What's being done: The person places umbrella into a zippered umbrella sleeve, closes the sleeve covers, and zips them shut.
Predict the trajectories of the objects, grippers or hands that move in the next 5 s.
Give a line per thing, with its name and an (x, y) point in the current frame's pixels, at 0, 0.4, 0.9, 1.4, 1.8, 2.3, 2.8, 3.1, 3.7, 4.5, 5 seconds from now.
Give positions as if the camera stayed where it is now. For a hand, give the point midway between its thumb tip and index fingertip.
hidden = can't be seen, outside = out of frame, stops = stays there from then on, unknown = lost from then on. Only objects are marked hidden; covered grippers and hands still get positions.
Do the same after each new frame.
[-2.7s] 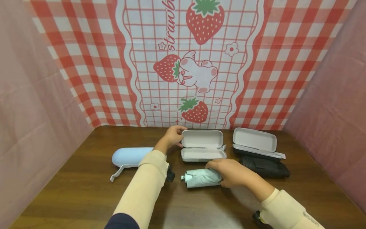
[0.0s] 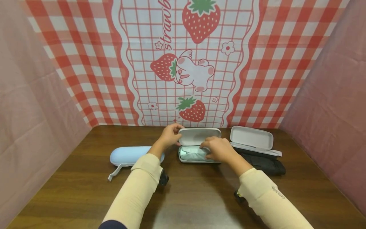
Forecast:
mint green zippered case: (200, 146) (200, 145) (200, 146) (200, 146) (201, 148) (202, 149) (202, 152) (202, 152) (202, 154) (203, 156) (204, 158)
left hand: (186, 132) (187, 133) (186, 133) (186, 134) (186, 136) (187, 140) (188, 147) (190, 149) (193, 151) (193, 155) (193, 159)
right hand: (206, 153) (206, 153) (207, 155) (210, 155) (222, 147) (226, 138) (222, 145) (222, 149) (222, 155) (217, 149) (217, 155)

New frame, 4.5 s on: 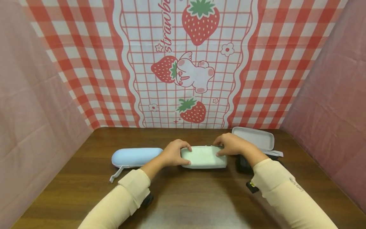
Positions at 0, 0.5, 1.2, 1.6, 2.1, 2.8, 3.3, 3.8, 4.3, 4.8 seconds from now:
left hand: (194, 156) (194, 160) (193, 154) (201, 149) (210, 148) (209, 150) (209, 150) (205, 149) (196, 148) (187, 150)
right hand: (217, 150) (218, 156) (217, 157) (217, 156) (217, 156) (217, 156) (217, 157) (218, 158) (222, 160) (225, 158)

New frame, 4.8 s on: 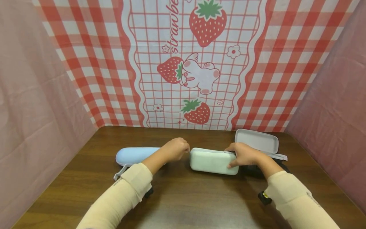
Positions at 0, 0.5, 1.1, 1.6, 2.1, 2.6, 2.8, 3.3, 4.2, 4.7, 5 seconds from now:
mint green zippered case: (214, 162) (214, 160) (210, 154) (207, 156) (207, 156) (208, 157) (208, 157) (207, 158) (207, 159) stops
left hand: (190, 151) (189, 156) (187, 151) (186, 149) (184, 153) (189, 158) (196, 160) (202, 165) (201, 165) (196, 158) (196, 158)
right hand: (229, 160) (228, 157) (221, 151) (217, 153) (217, 154) (216, 155) (216, 156) (215, 156) (215, 165) (215, 173) (212, 158)

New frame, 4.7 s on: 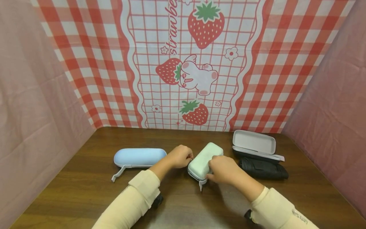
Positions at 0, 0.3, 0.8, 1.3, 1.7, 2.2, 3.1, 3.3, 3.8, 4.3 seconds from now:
left hand: (195, 159) (194, 159) (191, 161) (186, 165) (189, 170) (182, 163) (185, 166) (185, 165) (187, 164) (204, 157)
right hand: (213, 173) (210, 159) (213, 159) (215, 160) (215, 161) (215, 157) (211, 154) (213, 155) (224, 160) (247, 166)

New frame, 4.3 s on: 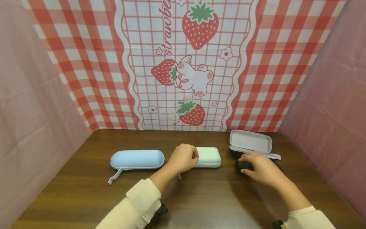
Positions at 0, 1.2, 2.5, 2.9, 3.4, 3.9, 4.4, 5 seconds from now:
black folded umbrella: (261, 169) (262, 174) (274, 159) (264, 154) (259, 161) (260, 168) (259, 170) (257, 167)
black zippered case with gray lining: (252, 146) (252, 146) (251, 153) (252, 153) (252, 154) (253, 156) (254, 157) (254, 159)
left hand: (201, 158) (232, 146) (239, 160) (234, 149) (231, 140) (235, 137) (237, 138) (240, 141)
right hand: (243, 165) (257, 174) (270, 156) (260, 153) (256, 160) (257, 166) (257, 168) (254, 165)

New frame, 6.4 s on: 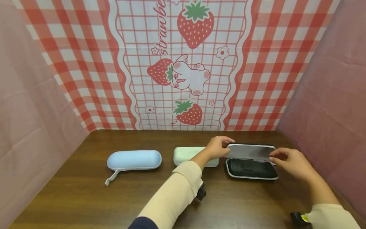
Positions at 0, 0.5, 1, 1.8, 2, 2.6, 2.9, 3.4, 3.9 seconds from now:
black zippered case with gray lining: (252, 162) (253, 163) (253, 167) (254, 168) (254, 168) (256, 170) (257, 171) stops
left hand: (235, 146) (236, 152) (240, 162) (242, 168) (244, 166) (244, 172) (245, 174) (244, 176) (246, 164)
right hand: (272, 157) (280, 152) (276, 157) (273, 166) (272, 167) (267, 163) (269, 166) (271, 170) (272, 169)

